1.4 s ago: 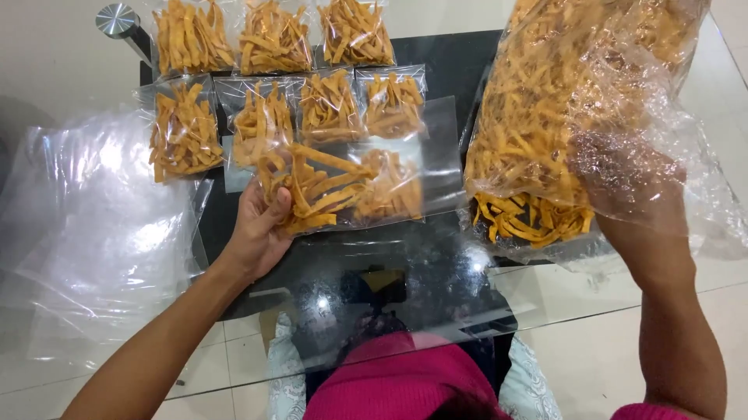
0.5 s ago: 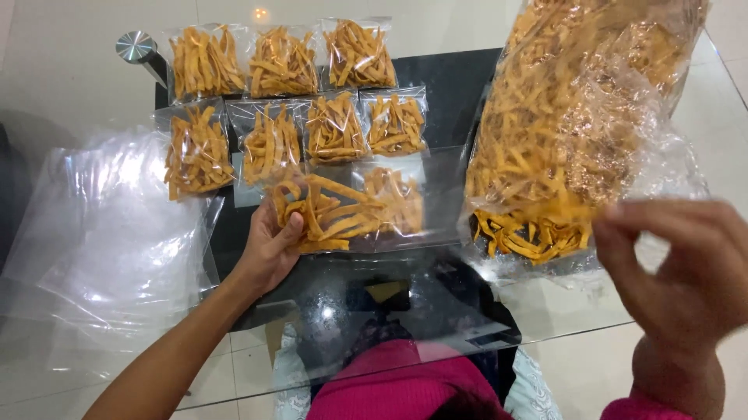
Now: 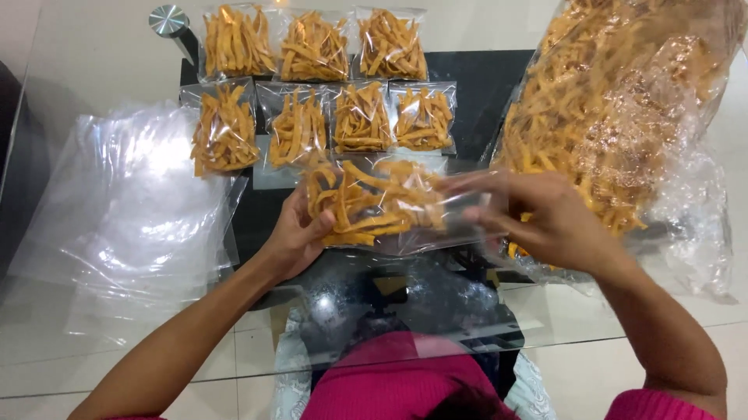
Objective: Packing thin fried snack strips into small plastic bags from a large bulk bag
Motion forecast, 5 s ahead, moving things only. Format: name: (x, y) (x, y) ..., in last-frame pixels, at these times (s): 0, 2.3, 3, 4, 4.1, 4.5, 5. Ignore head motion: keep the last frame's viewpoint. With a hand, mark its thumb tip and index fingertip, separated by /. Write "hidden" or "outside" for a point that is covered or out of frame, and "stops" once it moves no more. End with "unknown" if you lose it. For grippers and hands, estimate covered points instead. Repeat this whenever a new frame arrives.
small clear plastic bag of snack strips: (380, 208) (375, 199) (377, 209) (363, 175) (363, 174) (362, 173) (362, 184)
thin fried snack strip: hidden hidden hidden hidden hidden (591, 209) (537, 165)
left hand: (326, 211)/(337, 171) (336, 220)/(346, 183) (354, 242)/(362, 194) (333, 208)/(339, 173) (335, 210)/(341, 175) (333, 209)/(339, 176) (333, 219)/(335, 180)

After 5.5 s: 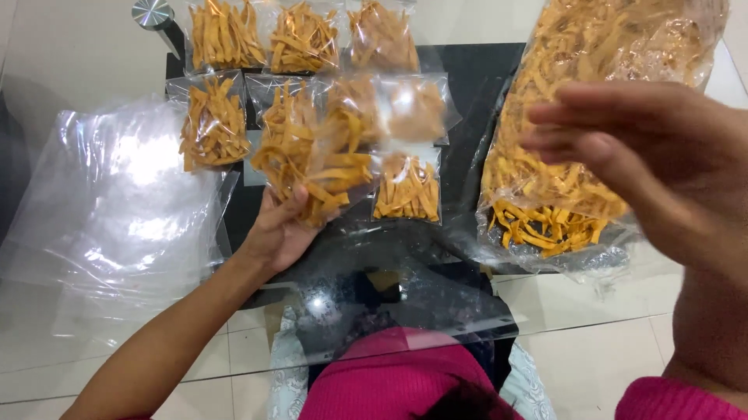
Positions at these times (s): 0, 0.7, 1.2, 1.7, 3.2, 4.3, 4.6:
small clear plastic bag of snack strips: (331, 152) (347, 153) (353, 158) (361, 173) (354, 159) (353, 170) (351, 172)
thin fried snack strip: hidden hidden hidden hidden hidden (412, 129) (380, 135)
left hand: (311, 198)/(324, 162) (316, 196)/(325, 159) (322, 200)/(328, 158) (327, 206)/(330, 168) (320, 198)/(322, 154) (325, 206)/(328, 167) (327, 207)/(333, 166)
right hand: (577, 151)/(552, 106) (622, 231)/(595, 218) (590, 212)/(586, 192) (618, 253)/(565, 226) (578, 218)/(570, 194) (457, 149)/(442, 117) (435, 129)/(448, 115)

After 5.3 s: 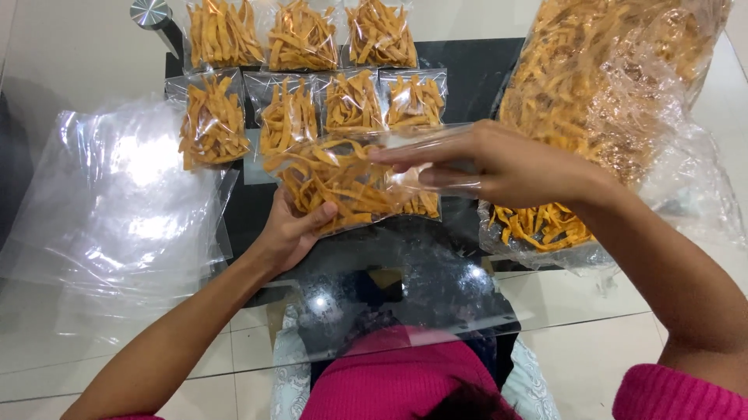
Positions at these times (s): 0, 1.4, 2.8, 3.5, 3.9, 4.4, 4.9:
small clear plastic bag of snack strips: (356, 181) (338, 117) (364, 159) (389, 172) (359, 175) (324, 159) (357, 151)
left hand: (331, 208)/(332, 167) (306, 181)/(282, 119) (361, 214)/(336, 156) (359, 209)/(357, 165) (346, 199)/(340, 167) (332, 182)/(325, 155) (357, 221)/(320, 149)
right hand: (424, 183)/(374, 157) (367, 43)/(392, 35) (395, 188)/(402, 144) (394, 183)/(398, 162) (392, 181)/(390, 168) (383, 199)/(384, 156) (391, 179)/(388, 162)

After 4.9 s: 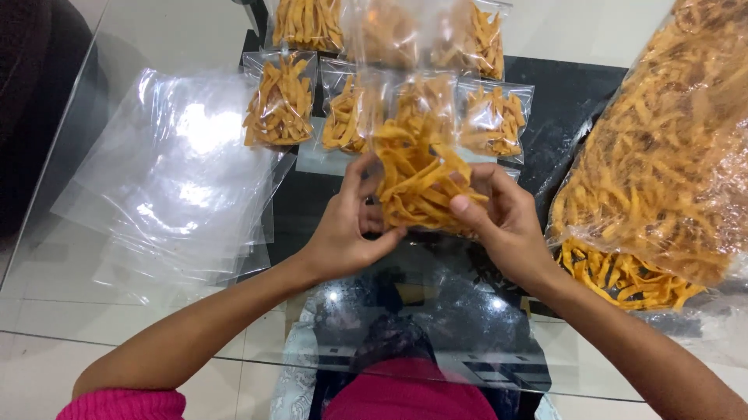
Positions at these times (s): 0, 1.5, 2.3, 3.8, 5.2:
small clear plastic bag of snack strips: (421, 157) (415, 152) (429, 210) hidden (433, 173)
left hand: (405, 232)/(382, 148) (355, 170)/(354, 140) (390, 223)/(389, 159) (380, 200)/(357, 119) (403, 209)/(396, 164)
right hand: (454, 195)/(452, 175) (597, 132)/(572, 114) (525, 242)/(475, 228) unknown

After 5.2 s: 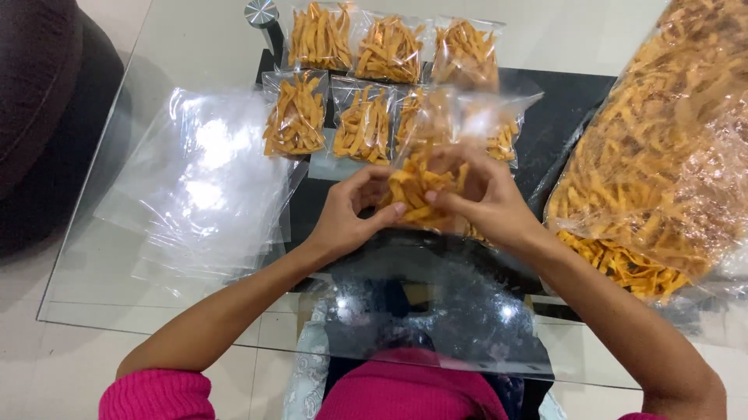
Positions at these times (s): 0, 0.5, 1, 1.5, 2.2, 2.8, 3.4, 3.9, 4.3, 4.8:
small clear plastic bag of snack strips: (435, 175) (425, 180) (421, 190) (426, 194) (422, 190) (423, 186) (427, 198) (435, 210) (428, 229) (423, 242)
left hand: (409, 207)/(402, 168) (400, 196)/(398, 173) (395, 191)/(393, 182) (404, 202)/(401, 167) (396, 192)/(390, 163) (409, 207)/(399, 157) (407, 213)/(399, 167) (403, 214)/(411, 167) (402, 218)/(422, 178) (405, 231)/(427, 186)
right hand: (415, 197)/(424, 164) (418, 199)/(424, 168) (413, 208)/(415, 160) (429, 181)/(436, 130) (436, 171)/(438, 149) (442, 170)/(453, 126) (498, 136)/(489, 105) (552, 117)/(565, 114) (554, 230)/(515, 210) (520, 209)/(453, 217)

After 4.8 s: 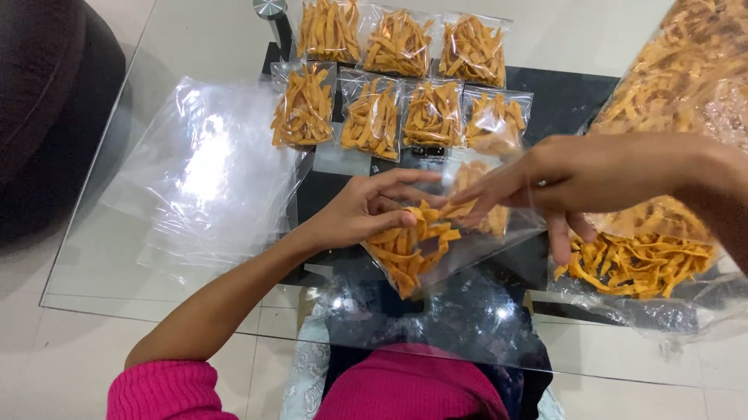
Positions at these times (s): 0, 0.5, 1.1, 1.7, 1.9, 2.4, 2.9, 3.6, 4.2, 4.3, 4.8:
small clear plastic bag of snack strips: (432, 231) (424, 233) (429, 222) (427, 227) (425, 224) (425, 230) (425, 232) (424, 232) (427, 234) (426, 231) (432, 211)
left hand: (415, 220)/(437, 176) (415, 224)/(436, 180) (414, 215)/(430, 173) (417, 223)/(428, 175) (417, 217)/(426, 176) (418, 220)/(426, 178) (418, 218)/(426, 179) (420, 222)/(427, 181) (418, 221)/(427, 181) (417, 218)/(426, 179) (411, 199)/(420, 176)
right hand: (529, 199)/(461, 208) (525, 204)/(467, 234) (494, 179)/(450, 183) (497, 207)/(462, 238) (470, 207)/(446, 218) (464, 227)/(452, 238) (462, 225)/(409, 211) (476, 222)/(429, 240) (488, 210)/(428, 216) (493, 190)/(450, 202) (542, 149)/(537, 126)

